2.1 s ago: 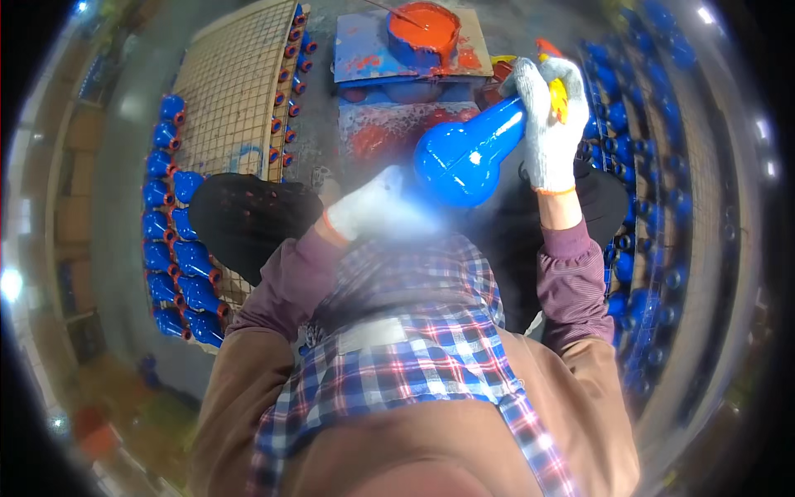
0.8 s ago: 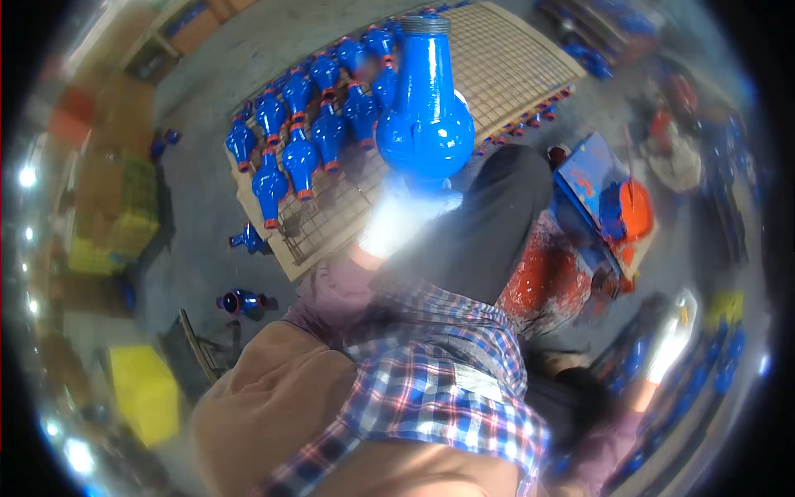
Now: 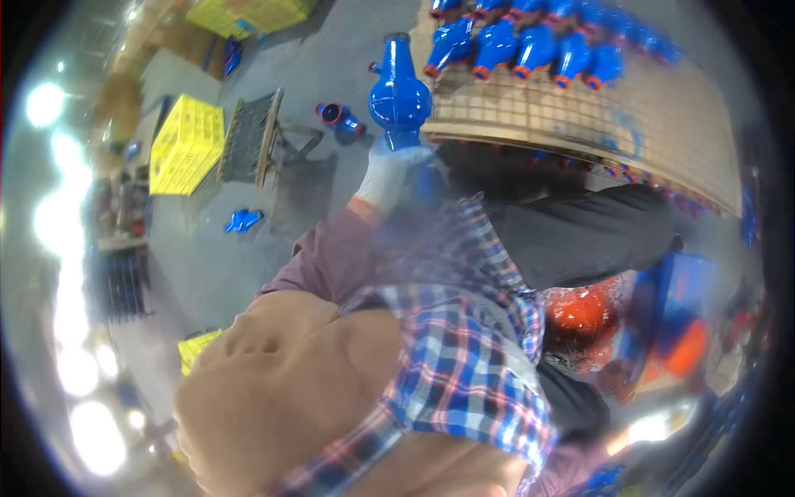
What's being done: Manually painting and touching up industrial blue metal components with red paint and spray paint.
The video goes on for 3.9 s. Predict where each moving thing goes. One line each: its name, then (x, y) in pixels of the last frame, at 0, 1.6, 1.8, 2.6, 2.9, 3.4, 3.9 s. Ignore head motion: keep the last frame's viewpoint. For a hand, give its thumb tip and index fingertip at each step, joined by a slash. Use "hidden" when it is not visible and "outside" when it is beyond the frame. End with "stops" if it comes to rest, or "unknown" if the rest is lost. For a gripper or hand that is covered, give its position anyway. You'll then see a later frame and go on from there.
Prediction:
yellow-handled paintbrush: (677, 414) hidden hidden outside outside outside outside
blue metal valve housing: (400, 99) (308, 257) (310, 258) hidden hidden hidden hidden
left hand: (426, 149)/(421, 146) (314, 249)/(332, 245) (350, 246)/(346, 243) (433, 150)/(429, 145) (507, 119)/(499, 108) (567, 102)/(556, 84) (534, 34)/(516, 18)

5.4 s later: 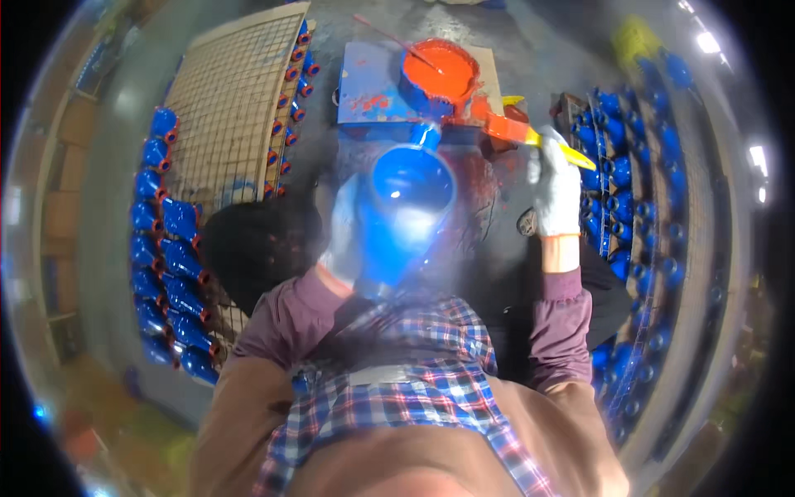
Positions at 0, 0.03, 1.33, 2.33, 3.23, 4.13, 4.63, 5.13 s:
yellow-handled paintbrush: (527, 134) (526, 127) (530, 172) (531, 209) (575, 200) (478, 79) (526, 131) (539, 158)
blue metal valve housing: (404, 211) (402, 207) (430, 226) (420, 249) (426, 176) (381, 175) (434, 205) (466, 218)
left hand: (344, 168)/(409, 176) (339, 172)/(407, 180) (402, 234)/(456, 203) (391, 240)/(406, 221) (342, 150)/(420, 146) (350, 161)/(374, 154) (416, 241)/(446, 233) (436, 247)/(474, 265)
right hand: (552, 139)/(539, 132) (545, 130)/(535, 123) (537, 152)/(531, 164) (543, 223)/(546, 209) (585, 211)/(587, 195) (469, 77)/(485, 79) (540, 118)/(525, 126) (549, 140)/(543, 131)

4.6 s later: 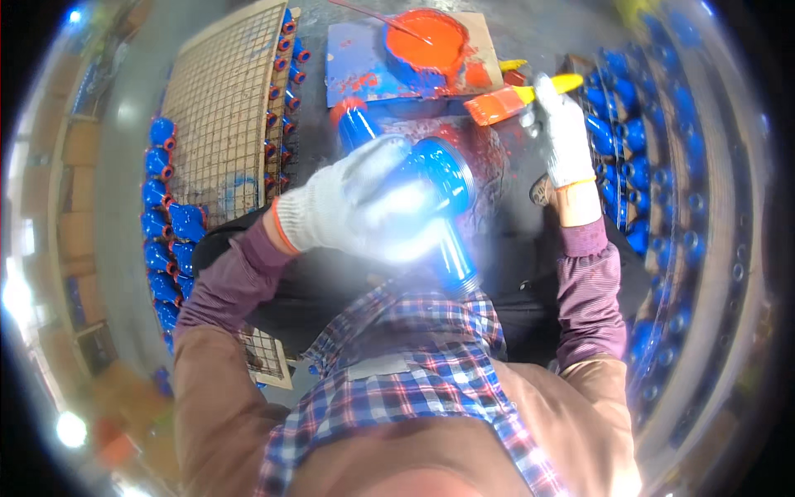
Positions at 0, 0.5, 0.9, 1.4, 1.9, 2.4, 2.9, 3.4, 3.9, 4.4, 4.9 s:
yellow-handled paintbrush: (524, 96) (532, 126) (566, 201) (521, 210) (582, 103) (504, 101) (529, 165) (519, 142) (569, 177) (607, 210) (607, 232)
blue metal valve housing: (416, 189) (447, 195) (440, 187) (435, 168) (431, 167) (412, 181) (415, 212) (413, 184) (445, 177) (463, 191) (461, 189)
left hand: (407, 226)/(433, 218) (430, 231)/(467, 250) (455, 217)/(433, 144) (395, 118)/(446, 129) (439, 170)/(433, 125) (411, 205)/(442, 151) (428, 206)/(431, 181) (423, 175)/(474, 181) (436, 241)/(440, 107) (463, 234)/(474, 134) (454, 215)/(474, 151)
right hand: (538, 81)/(523, 91) (541, 105)/(535, 95) (550, 197)/(560, 182) (519, 228)/(521, 215) (589, 102)/(589, 90) (496, 94)/(508, 96) (527, 168)/(529, 149) (527, 156)/(529, 135) (574, 189)/(576, 170) (619, 213)/(624, 196) (605, 228)/(625, 217)

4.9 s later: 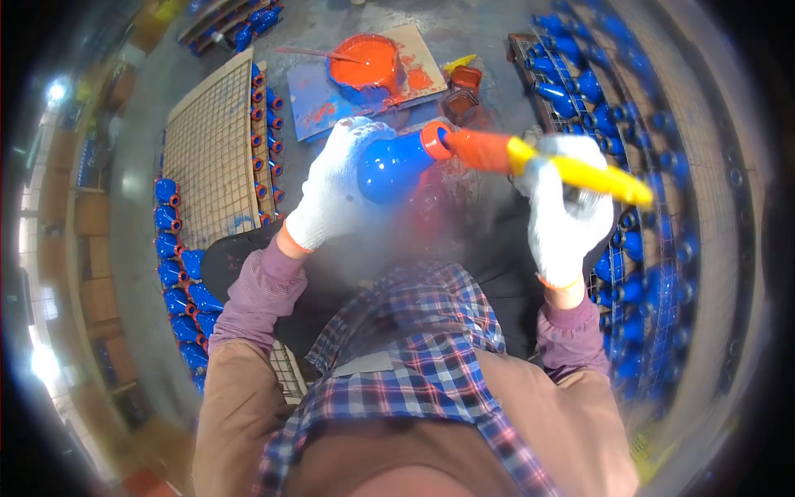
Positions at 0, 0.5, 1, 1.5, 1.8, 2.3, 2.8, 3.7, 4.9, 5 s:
yellow-handled paintbrush: (528, 159) (498, 121) (454, 68) (385, 54) (388, 67) (399, 40) outside outside hidden outside
blue metal valve housing: (395, 171) (375, 176) (230, 114) (194, 148) (202, 203) hidden hidden hidden hidden hidden
left hand: (400, 197)/(391, 135) (385, 177)/(378, 138) (189, 113)/(241, 82) (167, 157)/(189, 134) (198, 186)/(200, 189) (200, 233)/(185, 237) (221, 215)/(203, 217) (222, 226)/(211, 224) (255, 240)/(245, 230) (259, 239)/(250, 229)
right hand: (525, 157)/(541, 137) (496, 122)/(504, 102) (463, 73)/(463, 55) (395, 63)/(377, 46) (387, 73)/(374, 59) (402, 57)/(388, 43) outside outside outside outside

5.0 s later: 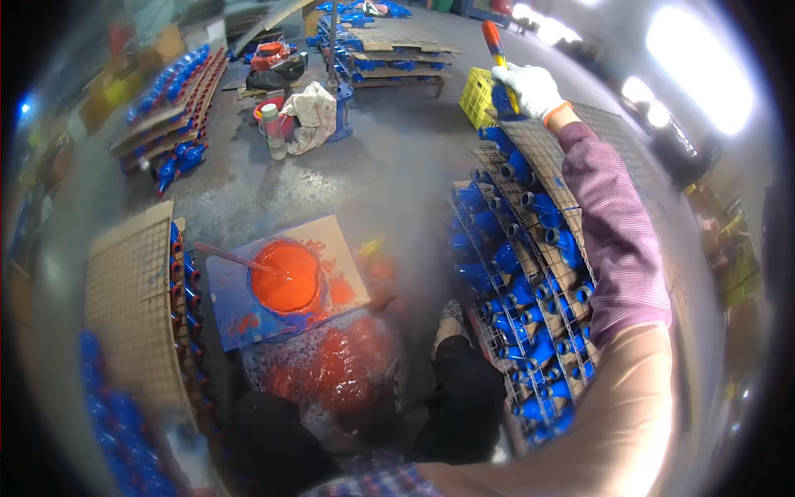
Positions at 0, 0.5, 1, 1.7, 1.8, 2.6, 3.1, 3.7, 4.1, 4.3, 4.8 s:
yellow-handled paintbrush: (502, 65) (468, 60) (348, 270) (422, 360) (431, 365) (325, 270) (363, 295) (378, 362) (397, 409) (404, 415) (394, 382)
blue metal valve housing: (506, 98) (411, 134) (335, 418) (304, 445) (307, 447) (268, 428) (266, 432) (307, 446) (309, 443) (307, 445) (319, 460)
left hand: (198, 435)/(187, 423) (187, 402)/(174, 390) (246, 358)/(322, 343) (257, 422)/(318, 409) (252, 418)/(301, 406) (243, 413)/(258, 403) (278, 439)/(264, 403) (303, 445)/(319, 417) (307, 448)/(307, 408) (320, 459)/(299, 412) (295, 438)/(345, 428)
right hand: (505, 81)/(491, 71) (441, 95)/(452, 73) (318, 316)/(336, 279) (474, 347)/(427, 345) (468, 349)/(431, 346) (316, 270)/(331, 265) (372, 285)/(368, 289) (370, 355)/(375, 351) (394, 411)/(388, 398) (407, 417)/(400, 411) (403, 393)/(401, 377)

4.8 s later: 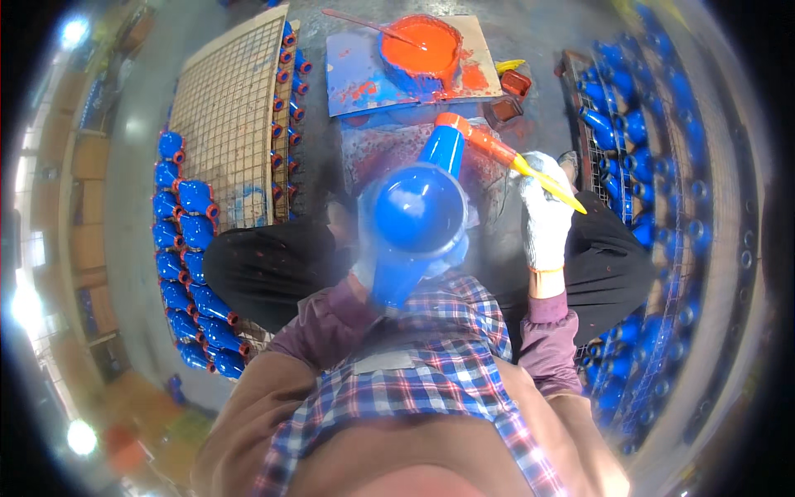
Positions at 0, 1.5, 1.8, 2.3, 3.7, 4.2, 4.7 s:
yellow-handled paintbrush: (519, 164) (468, 44) (482, 55) (536, 110) (513, 208) (580, 100) (517, 85)
blue metal valve housing: (416, 217) (364, 154) (364, 149) (447, 198) (437, 168) (439, 166) (426, 173)
left hand: (394, 189)/(455, 194) (322, 128)/(356, 121) (357, 150)/(355, 116) (430, 234)/(456, 249) (397, 124)/(446, 135) (449, 186)/(441, 131) (425, 195)/(459, 147)
right hand: (524, 180)/(528, 161) (459, 42)/(474, 43) (482, 51)/(490, 52) (548, 92)/(537, 105) (515, 231)/(513, 219) (588, 92)/(582, 92) (509, 83)/(521, 83)

